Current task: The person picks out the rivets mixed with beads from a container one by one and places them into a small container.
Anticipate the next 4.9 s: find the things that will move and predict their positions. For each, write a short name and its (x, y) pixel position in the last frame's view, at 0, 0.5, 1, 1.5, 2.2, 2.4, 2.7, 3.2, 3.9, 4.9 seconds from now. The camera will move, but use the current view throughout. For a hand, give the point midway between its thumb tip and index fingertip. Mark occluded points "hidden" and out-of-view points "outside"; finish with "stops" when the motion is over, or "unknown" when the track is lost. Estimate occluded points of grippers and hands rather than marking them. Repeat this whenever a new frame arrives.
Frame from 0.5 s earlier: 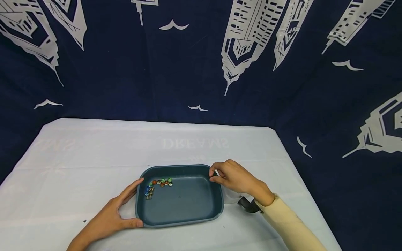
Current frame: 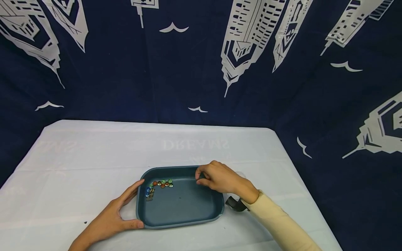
small brass rivet: (152, 191) (152, 191) (152, 191) (152, 191) (152, 191) (153, 191) (153, 190) (154, 192) (156, 190) (167, 185)
right hand: (201, 182) (194, 183) (182, 186) (172, 188) (158, 191) (157, 191) (159, 192) (160, 194) (162, 191) (171, 185)

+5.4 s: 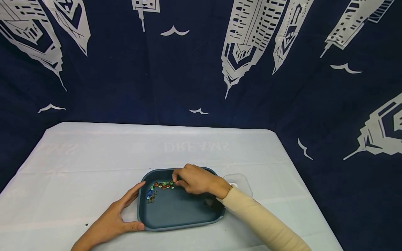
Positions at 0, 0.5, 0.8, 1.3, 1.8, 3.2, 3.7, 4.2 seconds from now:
small brass rivet: (175, 183) (183, 180) (191, 178) (209, 173) (226, 177) (230, 186) stops
right hand: (179, 184) (187, 181) (195, 178) (213, 174) (230, 177) (240, 183) (236, 180) (225, 174)

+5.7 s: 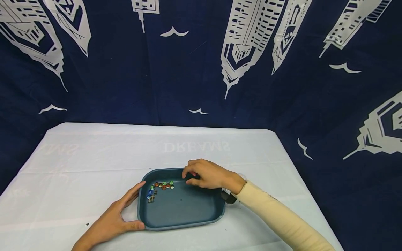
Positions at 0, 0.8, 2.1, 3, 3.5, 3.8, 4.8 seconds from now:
small brass rivet: (155, 192) (155, 192) (156, 194) (156, 192) (161, 189) (165, 186) (181, 179)
right hand: (189, 181) (169, 191) (160, 195) (162, 192) (165, 190) (169, 187) (184, 180)

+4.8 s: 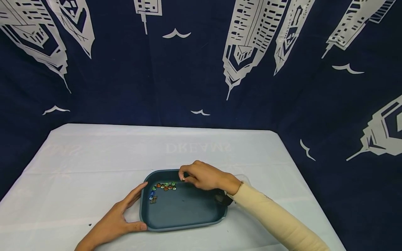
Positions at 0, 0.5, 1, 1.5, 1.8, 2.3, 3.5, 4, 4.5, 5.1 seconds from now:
small brass rivet: (183, 180) (197, 180) (207, 177) (220, 174) (224, 176) (230, 179) (241, 195) stops
right hand: (186, 181) (200, 180) (211, 178) (223, 174) (228, 176) (234, 179) (231, 179) (226, 179) (217, 182) (205, 183)

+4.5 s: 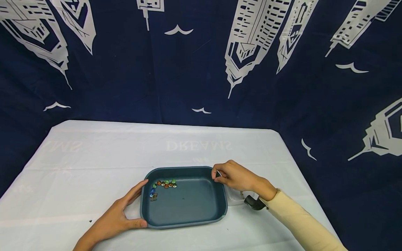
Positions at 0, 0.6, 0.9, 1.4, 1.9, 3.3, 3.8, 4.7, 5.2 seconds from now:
small brass rivet: (156, 195) (156, 195) (156, 195) (156, 195) (156, 195) (156, 195) (155, 197) (158, 194) (163, 191)
right hand: (218, 180) (205, 181) (199, 183) (184, 185) (173, 189) (159, 195) (159, 198) (162, 194) (167, 192)

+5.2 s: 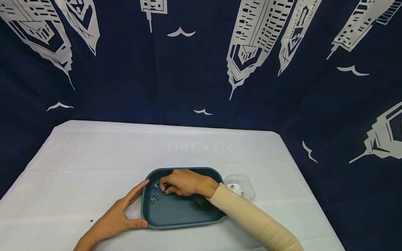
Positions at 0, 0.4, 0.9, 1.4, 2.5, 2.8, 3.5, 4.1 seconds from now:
small brass rivet: (165, 191) (172, 188) (177, 183) (189, 177) (208, 175) (212, 176) (224, 174) (232, 178)
right hand: (168, 192) (175, 189) (181, 183) (194, 178) (212, 176) (215, 177) (229, 175) (237, 179)

